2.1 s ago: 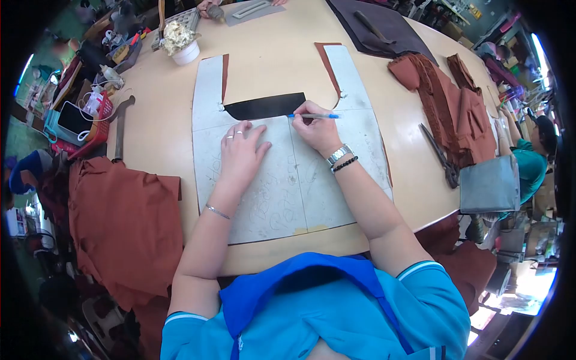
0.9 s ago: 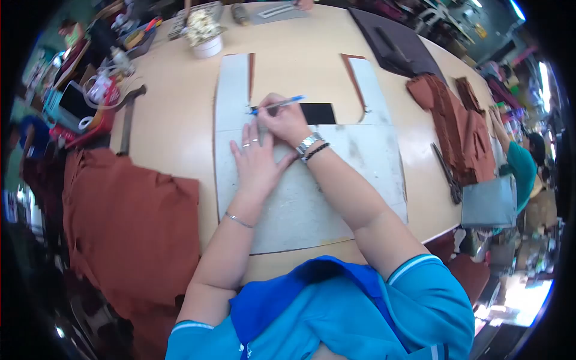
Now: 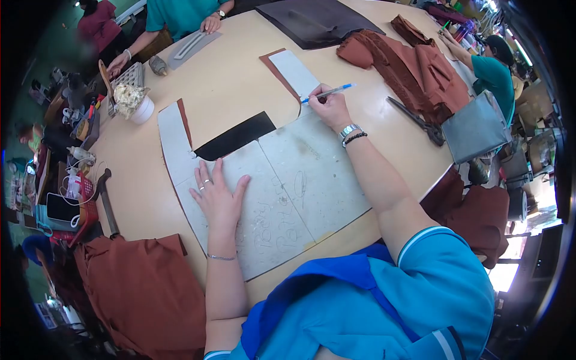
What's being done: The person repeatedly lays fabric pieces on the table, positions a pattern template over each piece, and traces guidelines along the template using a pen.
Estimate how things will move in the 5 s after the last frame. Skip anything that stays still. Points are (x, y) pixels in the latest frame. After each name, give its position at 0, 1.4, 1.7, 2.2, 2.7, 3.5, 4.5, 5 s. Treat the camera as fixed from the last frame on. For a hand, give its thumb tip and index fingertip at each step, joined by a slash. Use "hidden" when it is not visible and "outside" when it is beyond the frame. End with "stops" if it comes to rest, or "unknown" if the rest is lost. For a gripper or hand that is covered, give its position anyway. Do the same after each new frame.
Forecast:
blue ballpoint pen: (328, 93) (394, 152) (464, 141) (378, 143) (359, 149) (362, 146) (335, 198) (366, 181)
pale grey pattern template: (279, 184) (287, 177) (353, 87) (388, 83) stops
rust-brown fabric piece: (275, 70) (275, 70) (275, 70) (256, 184) outside outside stops
rust-brown fabric piece: hidden hidden hidden hidden hidden (151, 314) (177, 290) (268, 250)
left hand: (246, 178)/(217, 161) (207, 207)/(178, 200) (212, 206)/(182, 199) (172, 209)/(163, 205) outside (205, 339)/(191, 333) (229, 226)/(226, 220) (252, 274)/(247, 271)
right hand: (310, 99)/(312, 99) (373, 145)/(375, 126) (447, 114)/(445, 105) (359, 145)/(373, 116) (342, 153)/(345, 130) (346, 151)/(350, 128) (310, 216)/(310, 182) (349, 189)/(345, 179)

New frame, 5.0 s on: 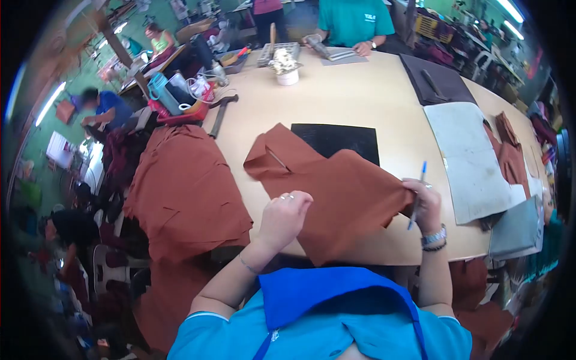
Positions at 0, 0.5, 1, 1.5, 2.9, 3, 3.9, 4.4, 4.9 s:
blue ballpoint pen: (418, 195) (398, 182) (394, 183) (471, 200) (419, 210) (418, 221) (483, 216) (500, 206) hidden
pale grey pattern template: (468, 162) (468, 162) (468, 162) (468, 162) (468, 162) (468, 162) (468, 162) (470, 153) (498, 122)
rust-brown fabric piece: (333, 198) (329, 183) (324, 184) (357, 194) (351, 168) (352, 174) (394, 118) stops
left hand: (311, 205)/(310, 202) (380, 226)/(369, 190) (349, 194)/(356, 190) (281, 211)/(284, 202) (298, 201)/(306, 194) (296, 213)/(305, 206) (303, 227)/(307, 222) (303, 228)/(306, 225) (313, 213)/(311, 201)
right hand: (404, 197)/(406, 185) (393, 173)/(389, 167) (390, 178)/(384, 172) (454, 193)/(455, 184) (416, 205)/(413, 200) (416, 217)/(414, 212) (482, 209)/(490, 212) (493, 189)/(495, 189) (533, 139)/(529, 131)

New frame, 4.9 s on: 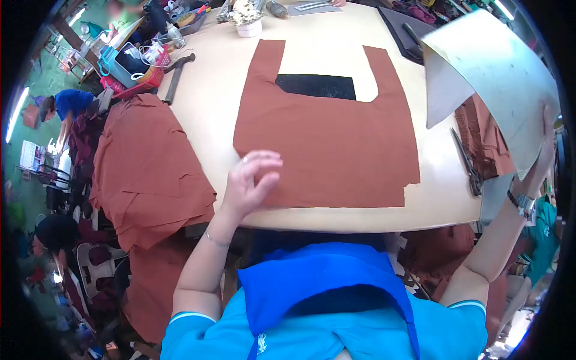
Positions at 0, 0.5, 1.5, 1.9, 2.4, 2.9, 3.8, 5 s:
blue ballpoint pen: hidden hidden (503, 149) (425, 161) (421, 158) (421, 158) (425, 160) (427, 160)
pale grey pattern template: (500, 81) (419, 100) (353, 113) (328, 139) (337, 136) (342, 131) (357, 144) (333, 132)
left hand: (281, 179)/(278, 163) (275, 102)/(316, 112) (267, 115)/(270, 108) (254, 142)/(247, 128) (254, 144)/(240, 125) stops
right hand: (540, 109)/(534, 99) (521, 95)/(519, 73) (477, 109)/(465, 95) (408, 153)/(417, 136) (403, 154)/(417, 136) (403, 154)/(418, 139) (413, 154)/(418, 145) (413, 153)/(418, 144)

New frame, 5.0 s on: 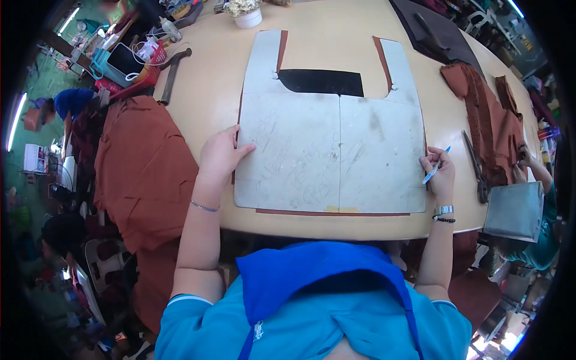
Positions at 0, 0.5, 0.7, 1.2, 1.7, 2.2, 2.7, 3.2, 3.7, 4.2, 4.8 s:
blue ballpoint pen: (436, 166) (437, 165) (439, 164) (434, 172) (432, 160) (432, 159) (431, 158) (437, 157) (401, 115) (367, 101) (325, 74)
left hand: (252, 148)/(235, 126) (255, 143)/(241, 117) (307, 118)/(304, 93) (427, 143)/(444, 137) unknown
right hand: (422, 158)/(428, 148) (424, 157)/(429, 151) (431, 147)/(430, 144) (429, 143)/(423, 139) (428, 142)/(423, 137) (425, 141)/(421, 139) (423, 142)/(420, 139) (431, 138)/(424, 136) (386, 100)/(381, 94) (348, 99)/(350, 100) (305, 77)/(306, 76)

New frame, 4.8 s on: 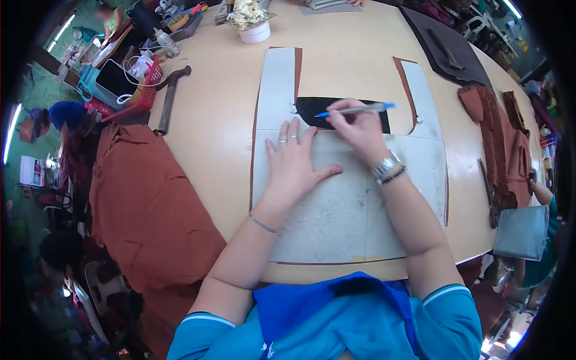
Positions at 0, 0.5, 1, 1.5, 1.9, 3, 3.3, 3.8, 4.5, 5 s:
blue ballpoint pen: (356, 110) (328, 106) (431, 113) (444, 127) (442, 127) (475, 215) (471, 207) (464, 195) (436, 203) (436, 206)
pale grey pattern template: (353, 193) (353, 193) (353, 193) (353, 193) (353, 193) (365, 182) (439, 144) (472, 143) stops
rust-brown fabric piece: (403, 81) (403, 81) (403, 81) (403, 81) (403, 81) (403, 81) (403, 81) (241, 186) (173, 355) (173, 355)
rust-brown fabric piece: hidden hidden hidden hidden hidden (135, 245) (135, 245) (135, 245) (135, 245) (147, 227)
left hand: (337, 171)/(311, 127) (338, 171)/(304, 122) (337, 170)/(311, 130) (338, 169)/(312, 128) (337, 170)/(310, 129) (291, 186)/(251, 158) (282, 180)/(246, 160) (137, 192)/(140, 183) (156, 348)/(154, 357) (150, 227)/(139, 216)
right hand: (333, 113)/(332, 110) (306, 112)/(307, 109) (411, 106)/(410, 104) (427, 123)/(426, 123) (426, 124)/(426, 125) (455, 202)/(454, 187) (508, 212)/(508, 196) (456, 188)/(470, 168) (424, 194)/(431, 177) (425, 199)/(433, 182)

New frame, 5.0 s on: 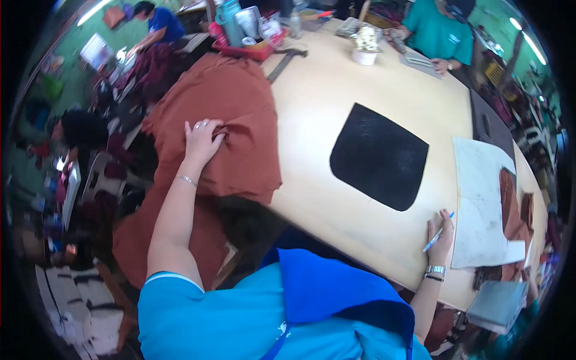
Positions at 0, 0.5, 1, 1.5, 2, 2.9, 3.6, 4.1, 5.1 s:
blue ballpoint pen: (438, 233) (417, 210) (429, 210) (485, 258) (455, 243) (551, 174) (435, 268) hidden hidden
pale grey pattern template: (479, 202) (479, 202) (479, 202) (479, 202) (479, 202) (479, 202) (479, 202) (479, 202) (513, 181)
rust-brown fabric piece: (225, 130) (306, 121) (374, 161) (418, 189) (400, 200) (498, 81) (397, 193) (391, 195) (391, 195)
left hand: (221, 135)/(218, 122) (358, 126)/(355, 125) (368, 189)/(376, 181) (328, 163)/(337, 150) (371, 200)/(382, 192) outside (320, 199)/(335, 197) (328, 226)/(330, 207) (379, 153)/(382, 147)
right hand: (432, 224)/(443, 213) (397, 199)/(419, 178) (425, 202)/(428, 196) (463, 238)/(482, 242) (451, 231)/(457, 216) unknown

